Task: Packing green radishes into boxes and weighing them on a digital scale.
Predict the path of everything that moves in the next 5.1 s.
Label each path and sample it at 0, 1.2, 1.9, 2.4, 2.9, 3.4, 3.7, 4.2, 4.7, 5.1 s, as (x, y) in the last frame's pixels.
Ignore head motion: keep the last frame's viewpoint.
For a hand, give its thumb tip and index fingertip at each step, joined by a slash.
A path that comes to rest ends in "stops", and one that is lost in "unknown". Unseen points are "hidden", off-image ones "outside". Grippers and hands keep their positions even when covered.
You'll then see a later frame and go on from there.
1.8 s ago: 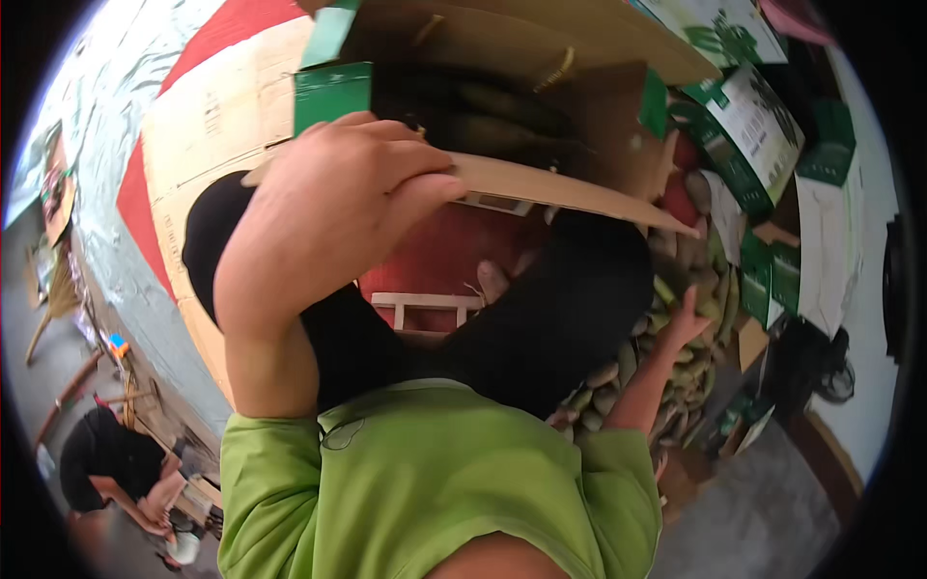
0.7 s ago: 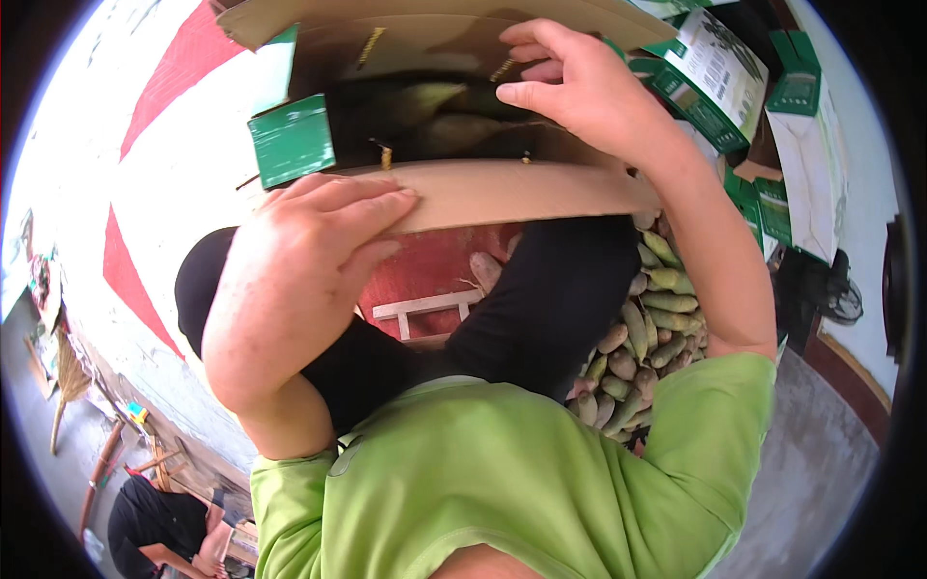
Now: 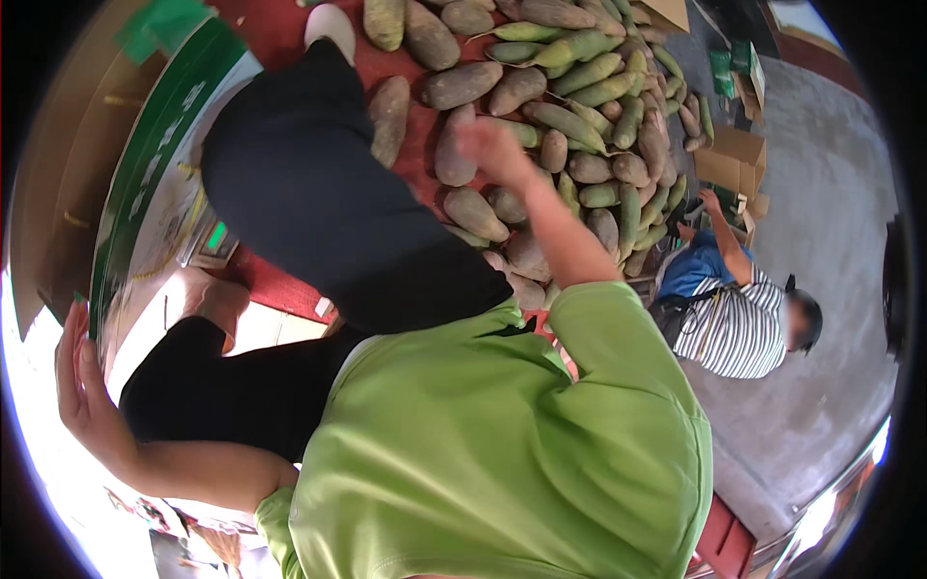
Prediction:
green and white cardboard radish box: (109, 181) (107, 170) (86, 219) (74, 246) (80, 244) (108, 196) (111, 181) (108, 154) (113, 142) (111, 169)
green radish: (565, 123) (562, 124) (557, 126) (537, 21) (101, 176) hidden hidden hidden hidden hidden
green radish: hidden (498, 168) (498, 168) (498, 168) (498, 168) (498, 168) (498, 168) (496, 158) (490, 153) (490, 143)
left hand: (79, 344)/(75, 311) (114, 318)/(112, 294) (147, 343)/(125, 301) (152, 342)/(123, 302) (150, 334)/(123, 292) (107, 329)/(99, 295) (89, 340)/(84, 312) (57, 325)/(59, 299) (67, 325)/(70, 299) (88, 338)/(82, 308)
right hand: (457, 143)/(456, 135) (580, 146)/(593, 130) (568, 151)/(581, 136) (556, 43)/(556, 35) (111, 147)/(101, 113) outside (495, 159)/(497, 154) (491, 178)/(501, 156) (474, 166)/(474, 156) (486, 150)/(496, 125)

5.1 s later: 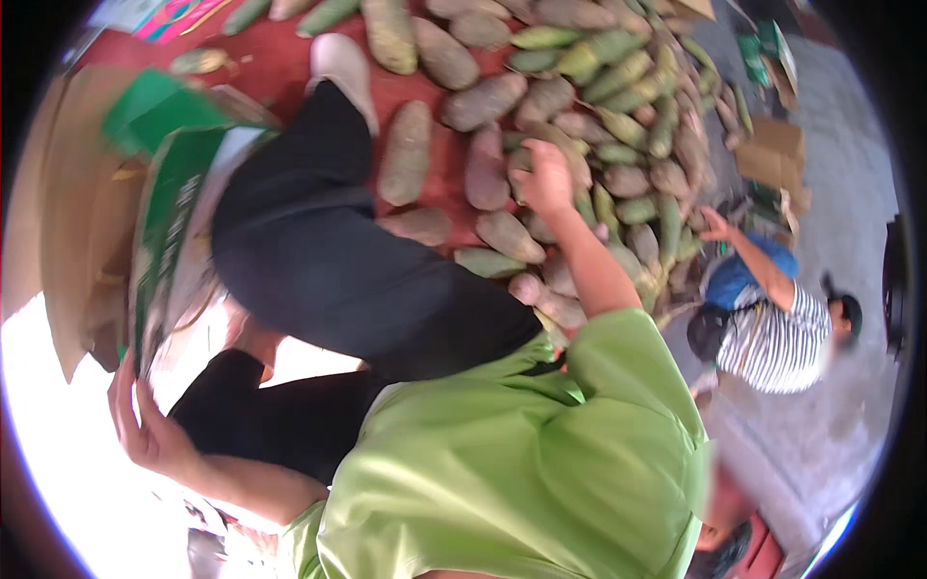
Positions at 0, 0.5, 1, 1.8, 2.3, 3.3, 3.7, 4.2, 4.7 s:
green and white cardboard radish box: (138, 232) (116, 277) (109, 299) (136, 234) (125, 251) (103, 292) (103, 308) (120, 343) (109, 336)
green radish: (520, 166) outside (85, 226) hidden hidden (186, 198) stops
green radish: (584, 207) (584, 207) (584, 207) (584, 207) (571, 184) (565, 136) (573, 133) (566, 77) hidden
left hand: (133, 381)/(126, 357) (175, 371)/(152, 355) (181, 370)/(157, 355) (133, 371)/(127, 345) unknown
right hand: (518, 172)/(526, 144) outside unknown

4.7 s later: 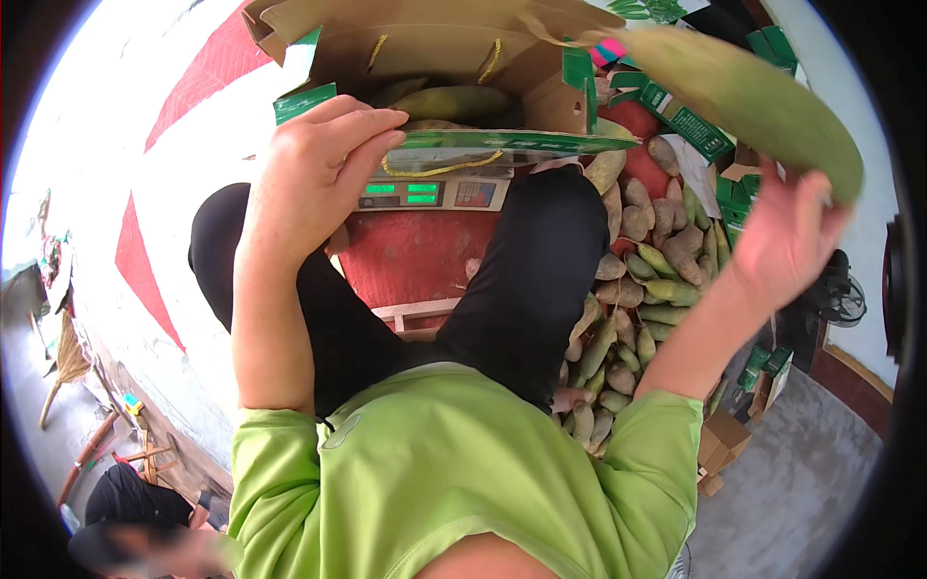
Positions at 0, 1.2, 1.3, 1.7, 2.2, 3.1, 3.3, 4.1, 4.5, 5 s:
green and white cardboard radish box: (442, 94) (456, 109) (463, 100) (464, 131) (481, 132) (445, 93) (433, 88) (293, 76) (127, 263) (215, 416)
green radish: (746, 104) hidden hidden hidden hidden (474, 103) (474, 103) (474, 103) (474, 103) hidden
left hand: (388, 136)/(394, 118) (353, 115)/(374, 98) (356, 109)/(376, 92) (367, 101)/(385, 81) (370, 95)/(387, 75) (411, 158)/(417, 143) (405, 159)/(408, 150) (234, 176)/(239, 170) (130, 340)/(127, 335) (211, 468)/(213, 466)
right hand: (818, 170)/(840, 153) (511, 319)/(514, 315) (509, 322)/(512, 318) (587, 323)/(592, 320) (593, 331)/(614, 324) (669, 118)/(678, 94) (620, 31)/outside outside (122, 117)/(122, 96) (215, 383)/(217, 376)

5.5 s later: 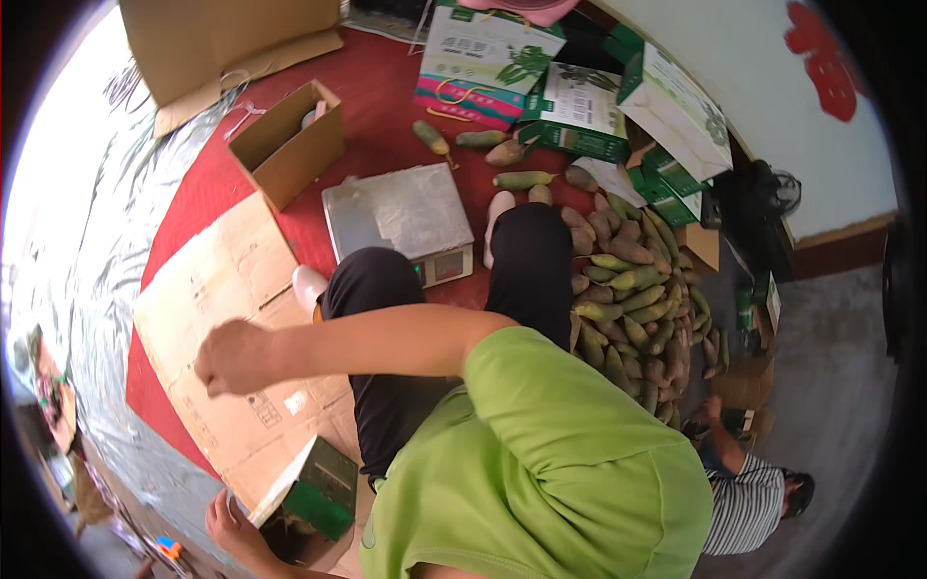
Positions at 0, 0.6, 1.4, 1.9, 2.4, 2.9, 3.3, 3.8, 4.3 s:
green and white cardboard radish box: (674, 113) (674, 113) (688, 106) (696, 114) (693, 123) (672, 169) (638, 212) (639, 199) (633, 198)
left hand: (230, 502)/(223, 495) (440, 243)/(440, 231) (455, 227)/(454, 223) (448, 230)/(449, 222) (443, 229)/(446, 221) stops
right hand: (216, 395)/(220, 385) (546, 122)/(542, 118) (642, 107)/(651, 92) (681, 150)/(694, 137) (648, 187)/(670, 162) (618, 237)/(631, 223) (633, 253)/(643, 246) (683, 199)/(681, 164) (668, 181)/(663, 174)

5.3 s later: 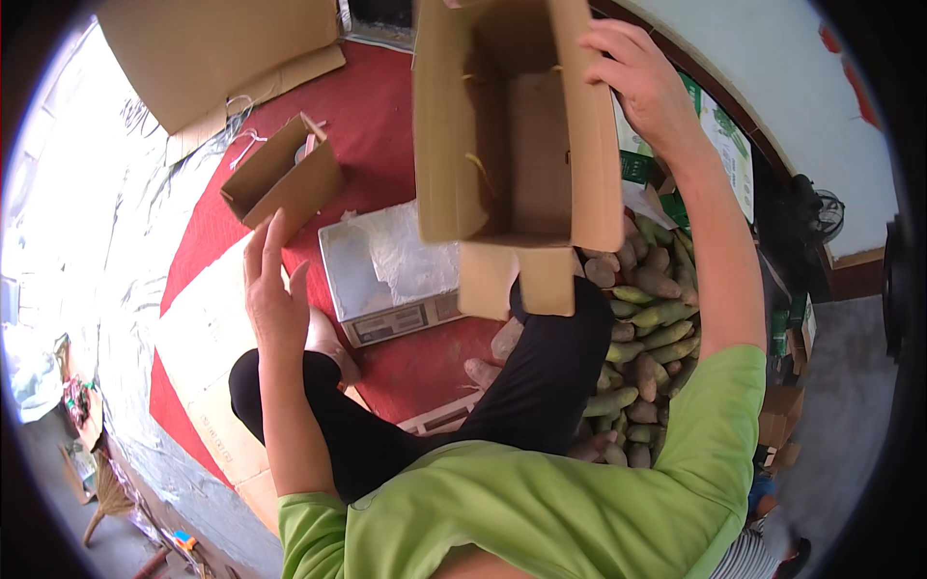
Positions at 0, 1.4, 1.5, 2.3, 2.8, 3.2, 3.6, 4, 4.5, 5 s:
green and white cardboard radish box: (519, 145) (406, 239) (404, 239) (412, 231) (414, 236) (413, 238) (413, 248) (402, 243) (407, 224) (421, 239)
green radish: hidden (610, 401) (610, 401) (610, 401) (610, 401) (609, 400) (609, 403) (617, 265) (357, 254) hidden
left hand: (302, 265)/(283, 216) (369, 293)/(375, 283) (368, 292)/(374, 283) (343, 278)/(351, 269) (345, 283)/(350, 271) (348, 298)/(357, 285) (360, 304)/(370, 292) (358, 306)/(367, 298) (357, 303)/(369, 293) (350, 294)/(364, 279)
right hand: (612, 73)/(599, 67) (577, 179)/(569, 168) (581, 189)/(574, 180) (531, 378)/(531, 375) (611, 379)/(616, 374) (610, 429)/(632, 406) (618, 432)/(632, 406) (640, 303)/(656, 261) (384, 246)/(378, 238) (632, 266)/(640, 247)

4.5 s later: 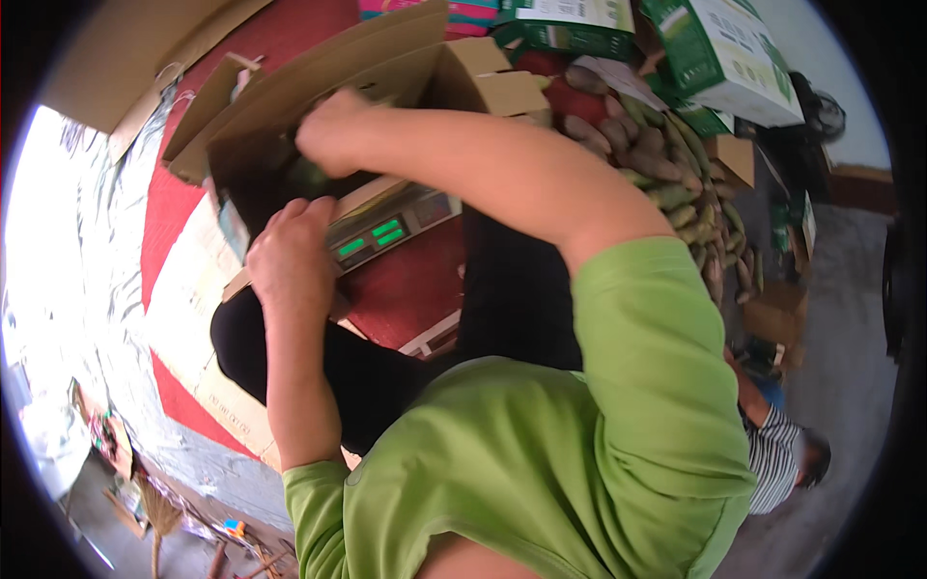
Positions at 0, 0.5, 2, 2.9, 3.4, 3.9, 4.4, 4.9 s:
green and white cardboard radish box: (355, 123) (375, 138) (358, 153) (376, 143) (377, 137) (362, 146) (344, 153) (367, 141)
green radish: (307, 174) hidden (324, 189) (324, 189) (324, 189) (324, 189) (324, 189) hidden
green radish: (636, 260) (636, 260) (608, 96) hidden hidden (400, 167) (400, 167) hidden
green radish: (611, 314) (611, 314) (611, 314) (611, 314) (605, 310) (628, 228) (375, 70) hidden
left hand: (314, 227)/(327, 213) (303, 220)/(318, 199) (332, 246)/(335, 218) (298, 225)/(309, 203) (294, 220)/(308, 199) (318, 249)/(326, 215) (331, 257)/(334, 220) (303, 246)/(320, 215)
right hand: (338, 158)/(330, 151) (631, 142)/(636, 121) (651, 157)/(640, 109) (623, 172)/(625, 155) (598, 327)/(595, 306) (641, 236)/(653, 204) (437, 99)/(404, 34) (507, 84)/(494, 56)

